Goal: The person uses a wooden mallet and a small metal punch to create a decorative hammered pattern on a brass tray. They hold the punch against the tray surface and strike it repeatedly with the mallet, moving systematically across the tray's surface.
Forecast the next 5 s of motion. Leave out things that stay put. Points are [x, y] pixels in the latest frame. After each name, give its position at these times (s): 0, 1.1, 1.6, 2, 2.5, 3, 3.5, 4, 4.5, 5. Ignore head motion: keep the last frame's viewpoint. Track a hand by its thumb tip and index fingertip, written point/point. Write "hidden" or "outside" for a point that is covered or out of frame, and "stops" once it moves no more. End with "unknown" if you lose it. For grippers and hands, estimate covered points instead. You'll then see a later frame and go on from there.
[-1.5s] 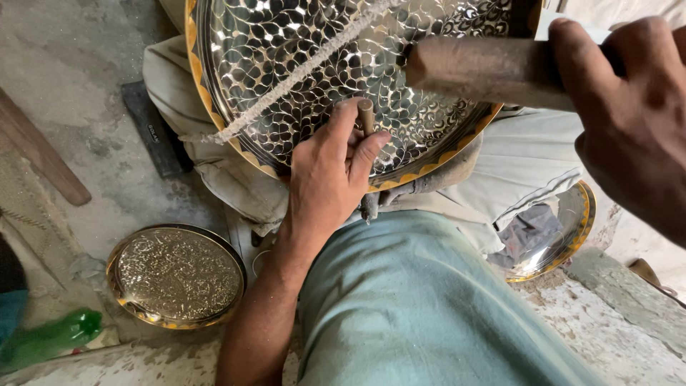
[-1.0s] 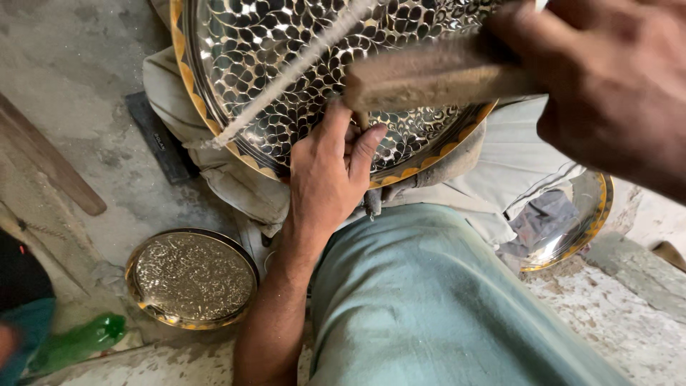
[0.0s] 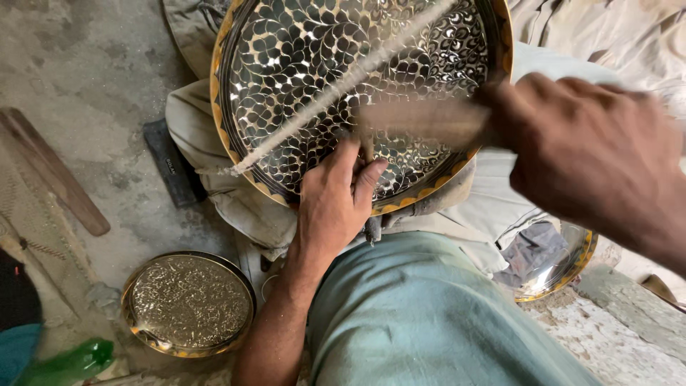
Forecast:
wooden mallet stick: [466, 123] [472, 137] [469, 91] [490, 185] [563, 187] [587, 217] [588, 224] [585, 212] [573, 200] [571, 170]
small metal punch: [368, 150] [366, 159] [352, 156] [342, 166] [388, 137] [342, 255] [299, 367] [293, 320] [311, 273] [392, 177]
left hand: [384, 162]/[368, 144] [380, 164]/[366, 148] [371, 162]/[352, 151] [362, 167]/[348, 157] [408, 148]/[373, 120] [244, 279]/[232, 274] [307, 367]/[290, 343] [329, 321]/[290, 303] [346, 277]/[313, 250] [403, 202]/[396, 170]
right hand: [524, 125]/[512, 88] [528, 144]/[499, 105] [528, 134]/[483, 84] [554, 183]/[520, 130] [542, 195]/[566, 169] [564, 229]/[578, 198] [569, 237]/[587, 206] [567, 226]/[587, 192] [558, 214]/[574, 184] [546, 214]/[585, 151]

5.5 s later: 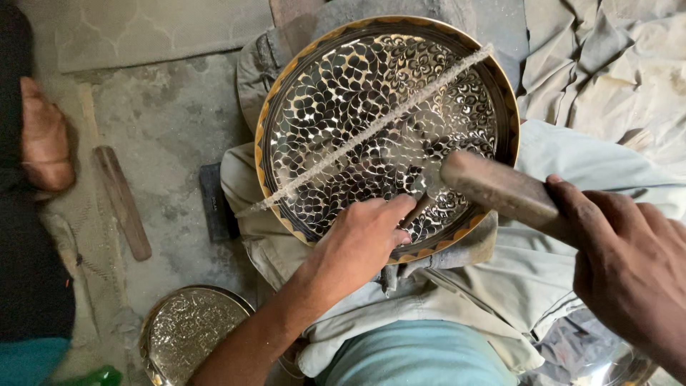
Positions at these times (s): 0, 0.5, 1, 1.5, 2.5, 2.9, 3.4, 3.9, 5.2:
wooden mallet stick: [536, 204] [521, 220] [549, 208] [527, 225] [534, 206] [543, 205] [525, 221] [559, 225] [547, 225]
small metal punch: [416, 211] [420, 209] [424, 209] [422, 209] [408, 204] [419, 210] [429, 209] [436, 210] [418, 205]
left hand: [411, 235]/[408, 209] [415, 232]/[412, 205] [419, 231]/[419, 205] [418, 233]/[416, 205] [412, 224]/[405, 200] [415, 233]/[412, 206] [422, 230]/[425, 202] [428, 232]/[434, 202] [418, 230]/[420, 199]
right hand: [584, 242]/[557, 176] [549, 263]/[556, 198] [551, 268]/[570, 192] [555, 255]/[556, 197] [582, 237]/[565, 180] [588, 236]/[576, 187] [557, 254]/[566, 195] [556, 263]/[571, 210] [588, 250]/[581, 205]

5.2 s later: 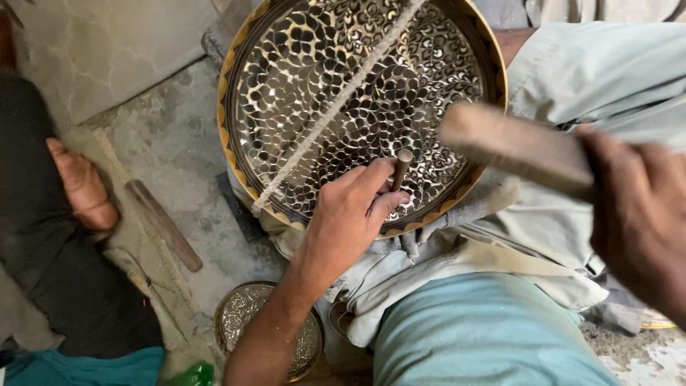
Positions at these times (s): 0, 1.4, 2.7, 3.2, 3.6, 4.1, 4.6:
wooden mallet stick: [552, 159] [543, 119] [520, 156] [543, 157] [536, 130] [483, 112] [551, 152]
small metal punch: [400, 173] [406, 167] [404, 174] [406, 173] [372, 170] [372, 164] [340, 164]
left hand: [407, 199]/[400, 166] [412, 188]/[403, 158] [410, 191]/[406, 160] [404, 193]/[402, 166] [388, 185]/[372, 165] [388, 185]/[373, 160] [363, 178]/[354, 163]
right hand: [607, 177]/[587, 126] [571, 153]/[576, 90] [572, 172]/[564, 113] [576, 183]/[560, 133] [550, 166]/[532, 121] [538, 159]/[519, 116] [557, 168]/[536, 125]

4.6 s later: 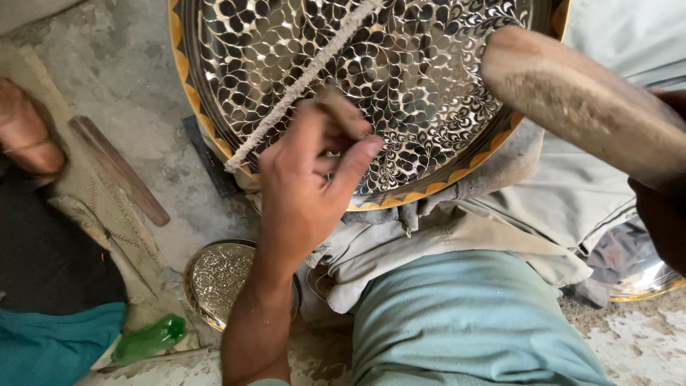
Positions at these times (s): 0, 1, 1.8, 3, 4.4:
wooden mallet stick: [616, 123] [561, 111] [643, 104] [610, 103] [235, 112]
small metal punch: [345, 116] [415, 125] [423, 121] [407, 117] hidden
left hand: [375, 137]/[364, 116] [425, 149]/[423, 105] [421, 152]/[423, 108] [411, 144]/[411, 108] [324, 175]/[308, 173]
right hand: [616, 144]/[606, 85] [614, 138]/[601, 79] [614, 139]/[592, 84] [579, 150]/[569, 89] [315, 71]/[119, 5]

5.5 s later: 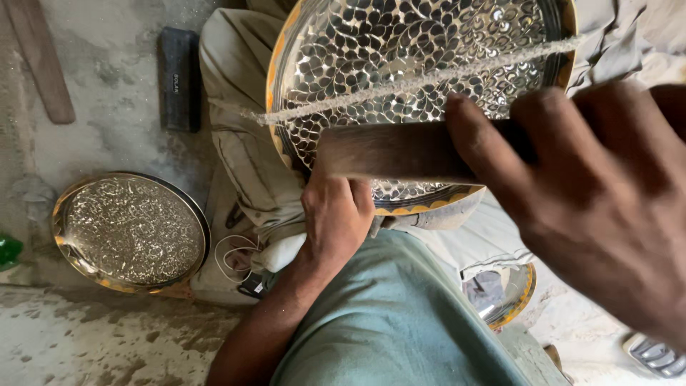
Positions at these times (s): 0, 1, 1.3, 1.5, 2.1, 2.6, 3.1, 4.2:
wooden mallet stick: [461, 152] [460, 152] [470, 173] [503, 179] [620, 181] [588, 141] [565, 127] [535, 141]
left hand: [365, 185]/[357, 174] [363, 180]/[356, 164] [364, 186]/[360, 171] [372, 181]/[363, 169] [439, 170]/[422, 155] [443, 168]/[426, 159] [439, 165]/[419, 151] [433, 166]/[415, 150]
right hand: [513, 173]/[455, 103] [499, 166]/[455, 89] [485, 183]/[451, 123] [479, 180]/[446, 116] [666, 214]/[677, 147] [637, 155]/[621, 106] [605, 155]/[600, 83] [584, 159]/[572, 108]

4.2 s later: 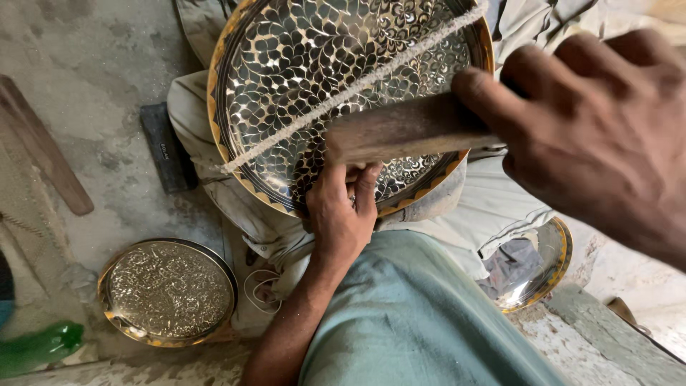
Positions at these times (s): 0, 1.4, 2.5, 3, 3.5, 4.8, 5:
wooden mallet stick: [450, 121] [475, 122] [489, 85] [478, 109] [485, 96] [500, 100] [522, 106]
small metal punch: [358, 166] [379, 154] [379, 148] [378, 146] [378, 145] [388, 146] [405, 142]
left hand: [379, 167]/[362, 156] [398, 165]/[383, 158] [396, 161]/[382, 146] [395, 158]/[383, 138] [395, 158]/[383, 142] [407, 160]/[392, 143] [416, 158]/[406, 142]
right hand: [502, 123]/[469, 82] [539, 124]/[510, 71] [539, 131]/[512, 63] [536, 120]/[501, 68] [528, 122]/[507, 41] [556, 128]/[526, 85] [562, 146]/[533, 93]

